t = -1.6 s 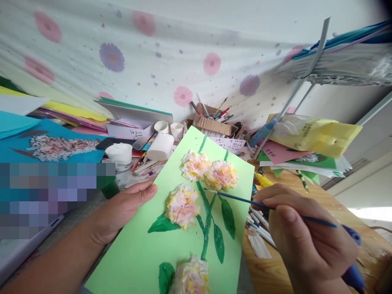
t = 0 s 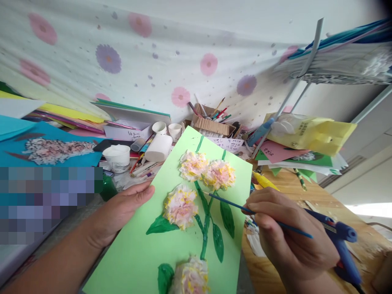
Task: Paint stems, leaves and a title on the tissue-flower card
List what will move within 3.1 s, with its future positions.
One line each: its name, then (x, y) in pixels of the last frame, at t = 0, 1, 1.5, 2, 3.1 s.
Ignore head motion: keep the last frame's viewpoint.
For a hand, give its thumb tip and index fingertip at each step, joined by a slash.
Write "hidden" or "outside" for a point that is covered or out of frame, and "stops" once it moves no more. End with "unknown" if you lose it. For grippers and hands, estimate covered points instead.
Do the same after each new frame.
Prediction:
green card with tissue flowers: (190, 219) (189, 217) (188, 215) (185, 194) (187, 194)
thin blue paintbrush: (258, 215) (254, 211) (266, 222) (271, 192) (272, 199)
left hand: (159, 188)/(165, 180) (163, 189)/(166, 179) (158, 186)/(161, 180) (151, 180)/(151, 171) (154, 179)/(155, 171)
right hand: (251, 213)/(247, 219) (252, 215)/(244, 217) (269, 212)/(254, 222) (282, 192)/(273, 199) (280, 195)/(272, 207)

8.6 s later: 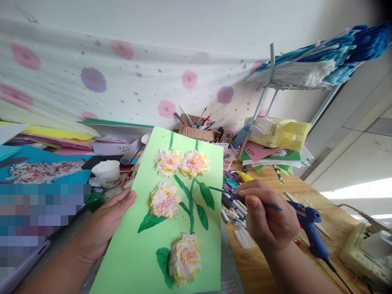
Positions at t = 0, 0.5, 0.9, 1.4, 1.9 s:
thin blue paintbrush: (243, 198) (240, 193) (233, 197) (237, 192) (237, 191)
right hand: (246, 196)/(239, 204) (245, 193)/(235, 197) (236, 194)/(229, 200) (240, 190)/(233, 195) (240, 192)/(233, 197)

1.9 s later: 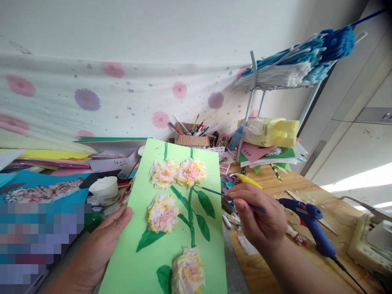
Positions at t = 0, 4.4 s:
thin blue paintbrush: (232, 198) (233, 218)
right hand: (235, 198)/(228, 204) (235, 212)/(230, 225)

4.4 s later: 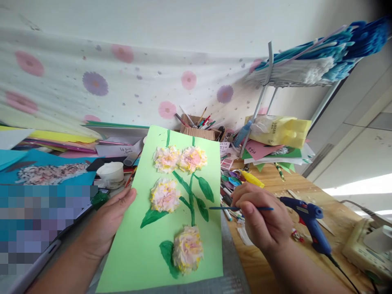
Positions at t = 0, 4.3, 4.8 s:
thin blue paintbrush: (240, 208) (274, 224) (243, 185)
right hand: (242, 202)/(236, 215) (267, 217)/(260, 216) (245, 183)/(239, 181)

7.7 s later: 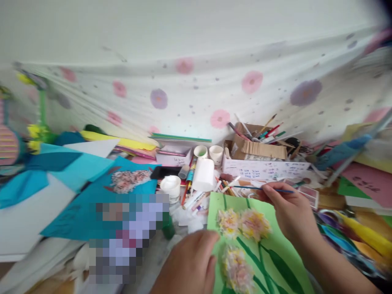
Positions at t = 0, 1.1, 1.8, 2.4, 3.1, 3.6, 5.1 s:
green card with tissue flowers: (254, 265) outside outside outside outside outside outside
thin blue paintbrush: (258, 189) (337, 258) outside outside outside outside outside
right hand: (262, 184)/(263, 189) outside/(362, 265) outside outside outside outside outside

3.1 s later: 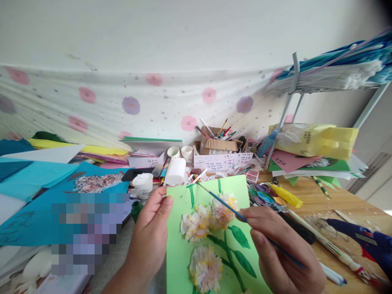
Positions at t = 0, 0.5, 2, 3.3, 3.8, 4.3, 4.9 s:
green card with tissue flowers: (217, 263) (218, 265) (216, 266) (221, 264) (224, 263) stops
thin blue paintbrush: (249, 223) (242, 229) (242, 234) (271, 213) (264, 221) (267, 214) (262, 220)
left hand: (176, 194)/(175, 188) (176, 194)/(176, 188) (175, 193)/(174, 188) (175, 190)/(171, 186) stops
right hand: (252, 233)/(245, 228) (245, 236)/(235, 234) (249, 241)/(237, 242) (271, 219)/(268, 215) (265, 224)/(258, 224) (271, 216)/(264, 216) (264, 223)/(257, 223)

